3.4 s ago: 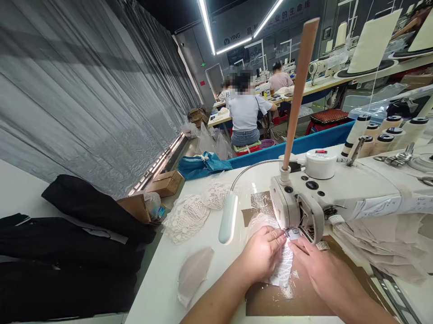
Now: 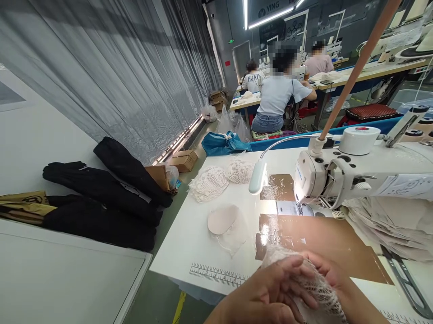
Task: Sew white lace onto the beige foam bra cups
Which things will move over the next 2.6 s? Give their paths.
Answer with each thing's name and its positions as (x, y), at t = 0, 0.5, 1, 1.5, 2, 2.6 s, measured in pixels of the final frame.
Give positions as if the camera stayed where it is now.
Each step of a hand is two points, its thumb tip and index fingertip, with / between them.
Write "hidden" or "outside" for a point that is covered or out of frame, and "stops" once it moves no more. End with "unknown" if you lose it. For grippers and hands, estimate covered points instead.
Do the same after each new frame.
white lace-covered bra cup: (308, 288) (299, 282) (297, 270) (302, 284) (298, 293) (300, 289)
left hand: (289, 320)/(301, 264) (278, 281)/(282, 275) (270, 263)/(295, 256) (284, 309)/(280, 269) (304, 305)/(297, 283) (303, 279)/(301, 277)
right hand: (300, 270)/(299, 276) (313, 267)/(318, 269) (305, 262)/(312, 280) (308, 278)/(311, 283) (299, 271)/(306, 292) (302, 264)/(307, 278)

